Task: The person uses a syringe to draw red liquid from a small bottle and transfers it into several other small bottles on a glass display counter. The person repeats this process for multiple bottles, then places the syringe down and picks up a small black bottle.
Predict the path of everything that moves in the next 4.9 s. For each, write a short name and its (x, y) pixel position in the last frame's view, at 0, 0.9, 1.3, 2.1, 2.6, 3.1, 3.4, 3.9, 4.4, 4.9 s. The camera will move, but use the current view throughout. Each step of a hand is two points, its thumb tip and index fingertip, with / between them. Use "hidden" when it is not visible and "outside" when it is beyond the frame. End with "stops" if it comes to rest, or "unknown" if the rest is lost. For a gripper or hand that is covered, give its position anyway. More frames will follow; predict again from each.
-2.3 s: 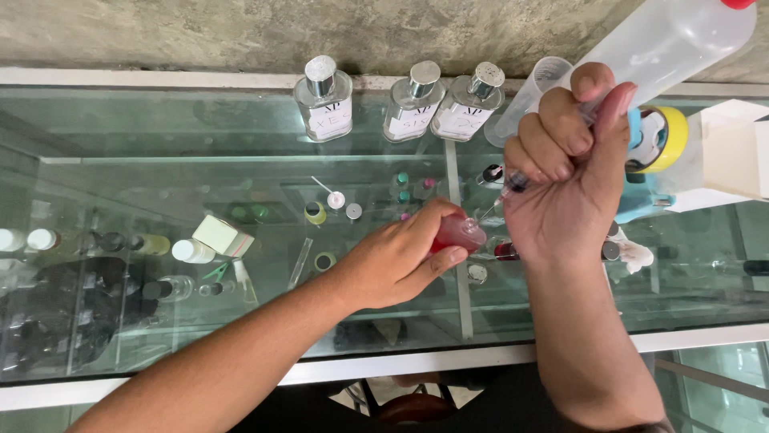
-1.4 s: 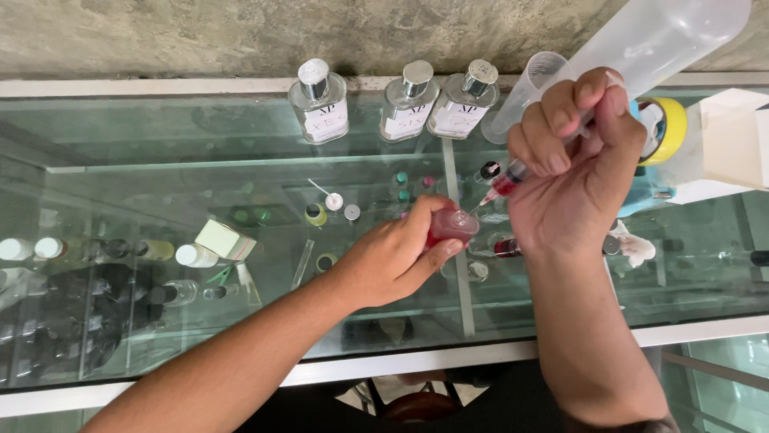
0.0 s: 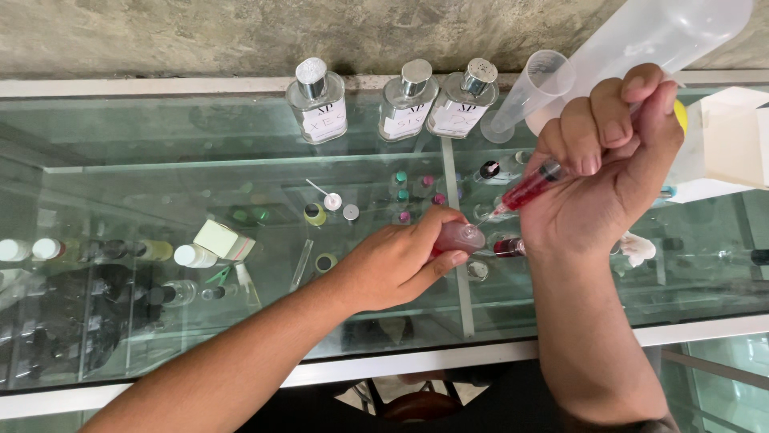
clear plastic syringe with needle: (562, 166) (581, 169) (592, 171) (590, 149) (604, 153) (599, 157) (594, 158) (579, 169) (561, 169) (550, 140)
right hand: (669, 93)/(633, 102) (720, 91)/(663, 101) (737, 91)/(674, 101) (692, 91)/(738, 28) (765, 104)/(743, 63) (741, 86)/(704, 87) (698, 92)/(684, 98) (657, 108)/(681, 95) (642, 127)/(645, 77) (615, 73)/(585, 78)

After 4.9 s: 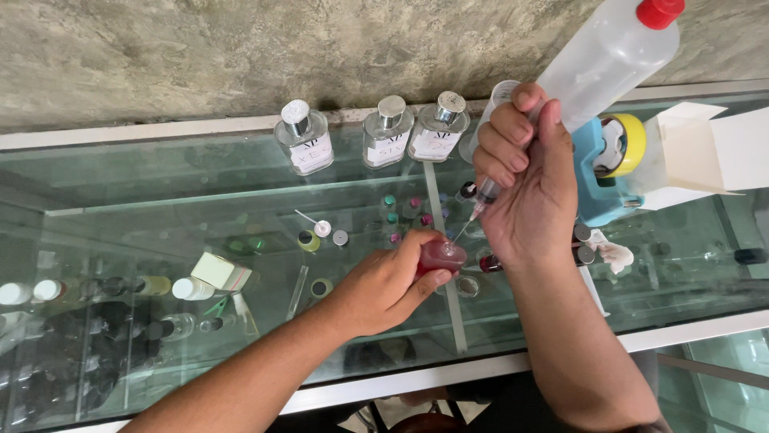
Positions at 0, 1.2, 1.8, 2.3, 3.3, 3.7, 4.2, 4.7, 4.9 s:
clear plastic syringe with needle: (506, 165) (515, 178) (528, 174) (534, 179) (545, 183) (541, 161) (540, 169) (547, 176) (544, 181)
right hand: (553, 106)/(529, 111) (572, 106)/(556, 121) (602, 108)/(577, 111) (614, 108)/(591, 115) (627, 98)/(598, 118) (617, 100)/(573, 74) (594, 116)/(607, 69) (642, 107)/(615, 105) (643, 111)/(607, 117)

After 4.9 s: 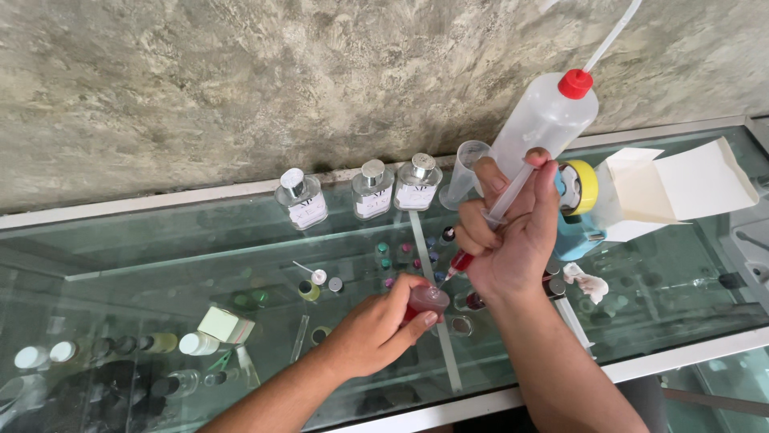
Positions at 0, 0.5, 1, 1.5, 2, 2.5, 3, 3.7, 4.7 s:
clear plastic syringe with needle: (489, 225) (485, 225) (483, 226) (474, 235) (441, 217) (454, 211) (463, 220) (468, 217) (483, 215)
small frosted bottle of red liquid: (425, 303) (426, 303) (425, 302) (425, 300) (415, 290) (419, 288) (423, 293) stops
left hand: (432, 316)/(427, 296) (431, 318)/(425, 292) (432, 317)/(425, 291) (430, 315)/(424, 290) (420, 301)/(420, 281) (425, 298)/(423, 278) (425, 302)/(424, 282) stops
right hand: (553, 168)/(528, 173) (527, 174)/(518, 174) (514, 187)/(520, 166) (500, 197)/(517, 172) (465, 179)/(439, 164) (488, 165)/(464, 169) (508, 173)/(478, 165) (503, 172)/(485, 181) (526, 163)/(511, 173)

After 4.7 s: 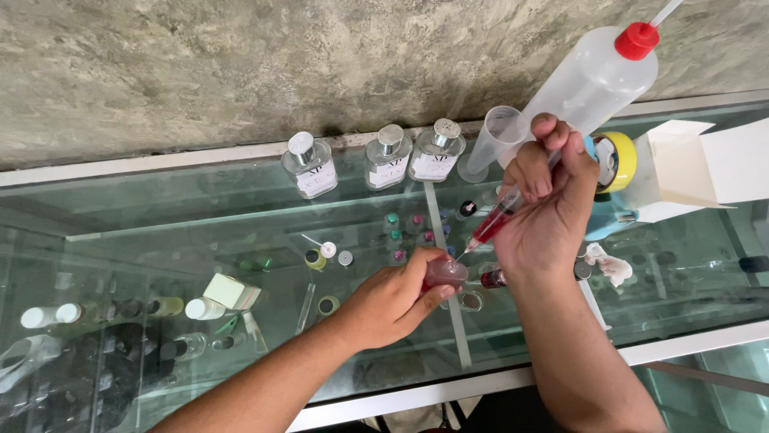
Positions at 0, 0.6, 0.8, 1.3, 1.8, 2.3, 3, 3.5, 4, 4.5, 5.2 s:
clear plastic syringe with needle: (518, 196) (529, 199) (539, 195) (518, 190) (502, 198) (504, 208) (502, 213) (495, 220) (480, 229) (461, 218) (467, 217)
small frosted bottle of red liquid: (443, 275) (444, 277) (446, 277) (439, 269) (443, 295) (445, 300) (445, 300) (445, 299) (438, 297) stops
left hand: (448, 289)/(446, 265) (448, 291)/(445, 267) (450, 293)/(447, 267) (444, 280)/(440, 256) (452, 305)/(453, 283) (456, 313)/(451, 289) (457, 313)/(448, 292) (453, 312)/(445, 291) (448, 307)/(443, 285) (444, 309)/(438, 285) (444, 309)/(435, 283)
right hand: (576, 139)/(556, 149) (610, 131)/(580, 144) (619, 130)/(585, 144) (584, 138)/(576, 83) (524, 154)/(547, 100) (533, 162)/(536, 127) (539, 153)/(535, 151) (513, 177)/(535, 149) (515, 181)/(498, 150) (463, 165)/(444, 172) (481, 166)/(435, 149)

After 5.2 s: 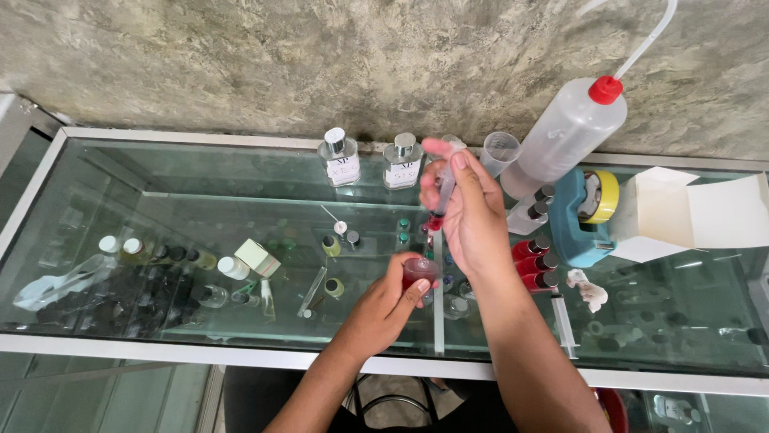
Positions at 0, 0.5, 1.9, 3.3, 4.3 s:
clear plastic syringe with needle: (443, 198) (456, 203) (482, 200) (489, 203) (482, 208)
right hand: (456, 158)/(428, 144) (471, 161)/(457, 175) (520, 152)/(499, 168) (558, 158)/(528, 151) (515, 170)/(525, 162)

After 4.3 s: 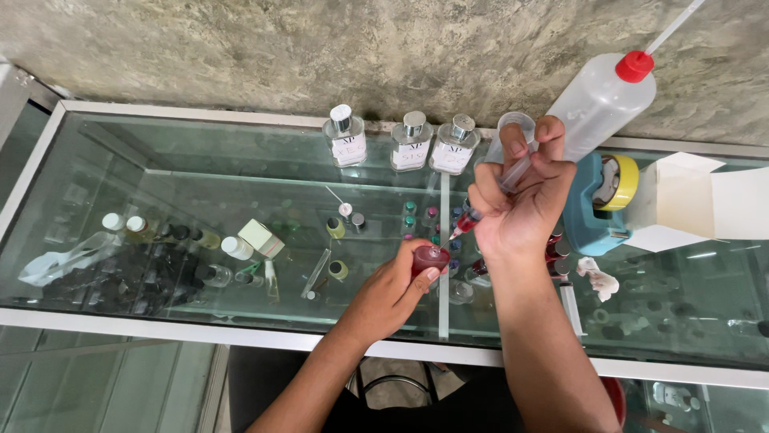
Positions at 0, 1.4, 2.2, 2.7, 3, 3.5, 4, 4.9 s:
clear plastic syringe with needle: (495, 192) (520, 257) (529, 338) (463, 325) (442, 306) (437, 305) (438, 303) (445, 323)
small frosted bottle of red liquid: (429, 260) (417, 258) (409, 249) stops
left hand: (433, 271)/(432, 254) (429, 270)/(427, 244) (418, 258)/(416, 239) (419, 258)/(417, 240) (420, 257)/(419, 240) (417, 265)/(415, 229) (413, 271)/(409, 224) (471, 341)/(463, 324)
right hand: (533, 153)/(544, 144) (559, 234)/(559, 220) (545, 338)/(549, 337) (456, 335)/(458, 324) (433, 326)/(436, 303) (433, 326)/(432, 310) (431, 331)/(431, 316) (478, 217)/(470, 188)

